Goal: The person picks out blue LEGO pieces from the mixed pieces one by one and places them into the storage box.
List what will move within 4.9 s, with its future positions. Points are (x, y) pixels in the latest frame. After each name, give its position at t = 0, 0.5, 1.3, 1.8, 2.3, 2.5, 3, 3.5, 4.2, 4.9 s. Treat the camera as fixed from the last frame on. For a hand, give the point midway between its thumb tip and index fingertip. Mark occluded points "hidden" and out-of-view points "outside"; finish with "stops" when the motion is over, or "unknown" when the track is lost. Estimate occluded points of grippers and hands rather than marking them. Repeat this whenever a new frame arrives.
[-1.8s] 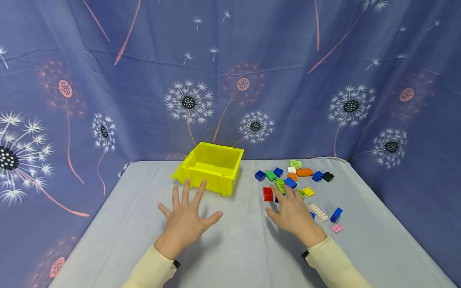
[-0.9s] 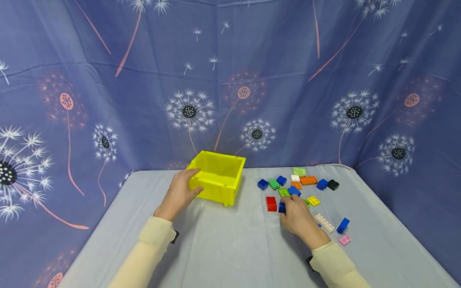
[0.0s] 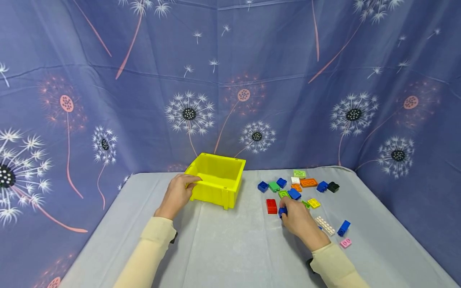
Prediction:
dark blue LEGO brick: (283, 212) (283, 213) (275, 193) (259, 177) (241, 166) (235, 165) (222, 168) (220, 173) hidden hidden
right hand: (287, 214) (287, 215) (278, 191) (262, 175) (244, 165) (237, 164) (225, 168) (222, 175) (221, 177) (239, 155)

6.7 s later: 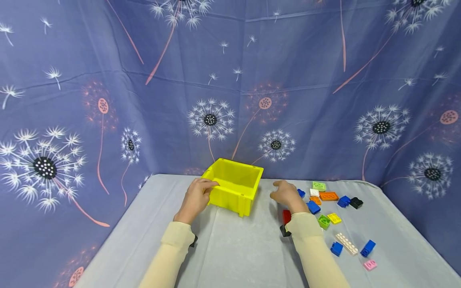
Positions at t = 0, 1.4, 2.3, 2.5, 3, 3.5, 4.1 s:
dark blue square LEGO brick: hidden hidden hidden hidden (277, 189) (281, 177) (280, 171)
right hand: (278, 191) (280, 203) (279, 201) (279, 201) (279, 192) (281, 178) (281, 171)

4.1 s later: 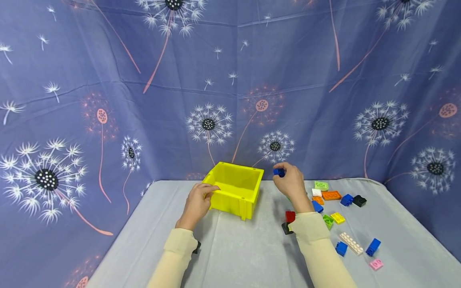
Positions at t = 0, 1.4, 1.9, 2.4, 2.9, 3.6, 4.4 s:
dark blue square LEGO brick: (279, 172) (250, 166) (236, 167) hidden hidden hidden hidden
right hand: (281, 172) (250, 167) (237, 174) (235, 183) (235, 184) (264, 151) (293, 174)

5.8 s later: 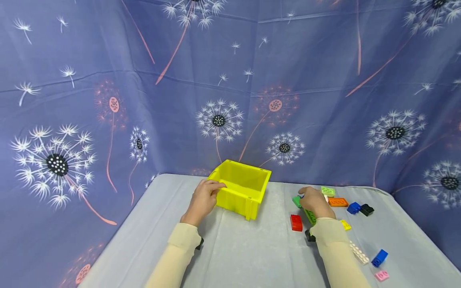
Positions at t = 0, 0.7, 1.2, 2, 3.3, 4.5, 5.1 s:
small dark blue LEGO brick: (303, 197) hidden hidden (302, 185) (256, 175) hidden hidden
right hand: (308, 200) (310, 202) (312, 203) (305, 187) (258, 176) (258, 179) (281, 187)

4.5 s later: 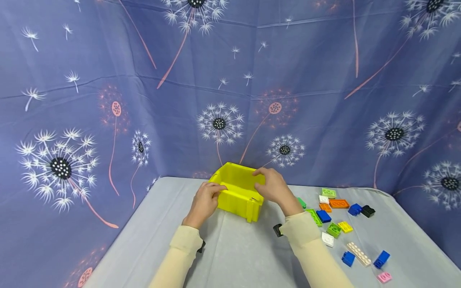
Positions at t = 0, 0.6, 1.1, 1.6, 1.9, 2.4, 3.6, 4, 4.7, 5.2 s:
bright blue LEGO brick: (323, 216) (323, 216) (323, 216) (323, 216) (323, 216) (320, 213) (320, 206) (319, 199) (312, 188) (299, 176)
right hand: (259, 181) (282, 188) (311, 196) (326, 208) (327, 216) (324, 218) (326, 212) (323, 204) (314, 190) (301, 177)

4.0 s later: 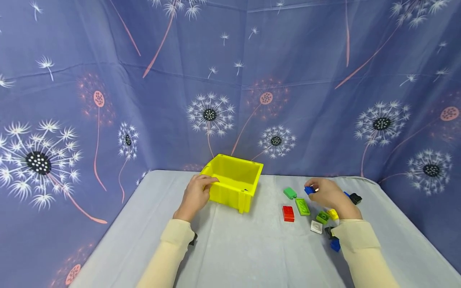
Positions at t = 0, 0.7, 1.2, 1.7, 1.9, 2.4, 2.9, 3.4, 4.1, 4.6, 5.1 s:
bright blue LEGO brick: (310, 190) (302, 179) (290, 168) (270, 157) (264, 155) (248, 153) (237, 160) (234, 167) (234, 184) stops
right hand: (313, 194) (304, 181) (292, 168) (272, 157) (266, 155) (250, 155) (240, 162) (237, 170) (240, 167) (259, 165) (286, 163)

